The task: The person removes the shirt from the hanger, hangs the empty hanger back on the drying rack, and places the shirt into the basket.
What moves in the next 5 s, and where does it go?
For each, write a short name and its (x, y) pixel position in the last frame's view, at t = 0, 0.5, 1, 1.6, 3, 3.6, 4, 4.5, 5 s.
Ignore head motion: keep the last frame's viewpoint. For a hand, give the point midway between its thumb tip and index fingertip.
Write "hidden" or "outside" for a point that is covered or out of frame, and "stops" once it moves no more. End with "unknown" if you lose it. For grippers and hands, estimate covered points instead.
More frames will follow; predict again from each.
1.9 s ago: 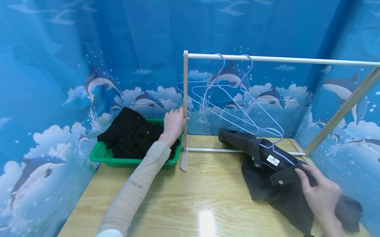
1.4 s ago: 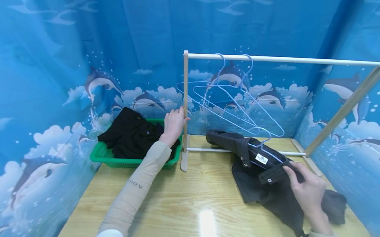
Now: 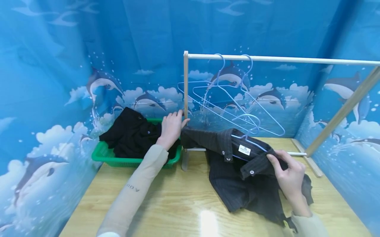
dark gray pinstriped shirt: (249, 174) (246, 173) (242, 172) (231, 175) (224, 176) (224, 178) stops
light blue wire hanger: (241, 146) (240, 144) (238, 142) (217, 138) (211, 140) (203, 146) (200, 147) (196, 142) (198, 143)
left hand: (185, 117) (181, 123) (186, 134) (167, 133) (168, 140) (179, 140) (176, 140) (170, 138) (171, 140)
right hand: (269, 153) (268, 150) (267, 145) (252, 139) (251, 140) (242, 145) (249, 142) (257, 136) (260, 136)

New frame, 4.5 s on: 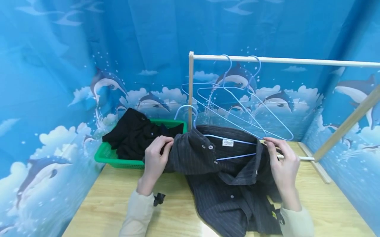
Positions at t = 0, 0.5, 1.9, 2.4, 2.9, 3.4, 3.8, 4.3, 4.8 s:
dark gray pinstriped shirt: (228, 183) (227, 184) (223, 188) (223, 188) (224, 185) (226, 187) (226, 189) (226, 193) (226, 193)
light blue wire hanger: (201, 145) (202, 146) (213, 155) (223, 159) (247, 155) (262, 158) (275, 163) (294, 168) (309, 169)
left hand: (174, 141) (174, 143) (184, 146) (188, 148) (179, 146) (174, 143) (183, 147) (193, 155) (193, 155)
right hand: (264, 140) (268, 141) (243, 153) (250, 154) (277, 152) (293, 158) (310, 166) (330, 175) (343, 178)

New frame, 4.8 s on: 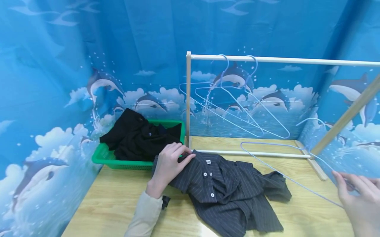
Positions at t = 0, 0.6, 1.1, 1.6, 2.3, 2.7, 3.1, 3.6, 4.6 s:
light blue wire hanger: (305, 167) (308, 163) (305, 152) (303, 144) (302, 131) (307, 120) (303, 105) (289, 105) (279, 105)
right hand: (338, 175) (339, 169) (337, 158) (334, 149) (334, 133) (338, 121) (336, 104) (321, 102) (315, 116)

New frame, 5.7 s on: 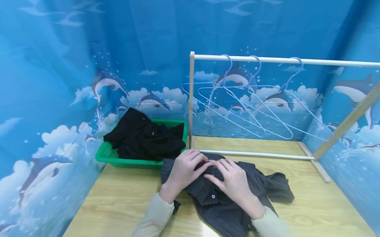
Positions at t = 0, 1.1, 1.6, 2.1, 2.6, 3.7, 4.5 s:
dark gray pinstriped shirt: (227, 193) (233, 193) (234, 195) (234, 195) (229, 190) (223, 191) (221, 182)
left hand: (208, 163) (216, 168) (216, 183) (216, 184) (216, 186) (215, 184) (208, 172)
right hand: (208, 169) (242, 171) (244, 190) (260, 194) (251, 173) (227, 183) (225, 176)

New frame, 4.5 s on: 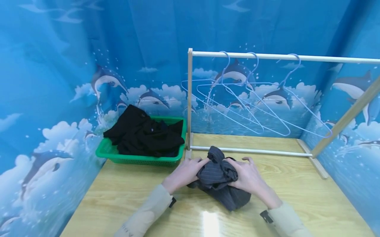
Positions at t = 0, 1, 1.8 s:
dark gray pinstriped shirt: (218, 178) (154, 123) (149, 139)
left hand: (206, 168) (142, 115) (139, 141)
right hand: (223, 172) (162, 120) (159, 141)

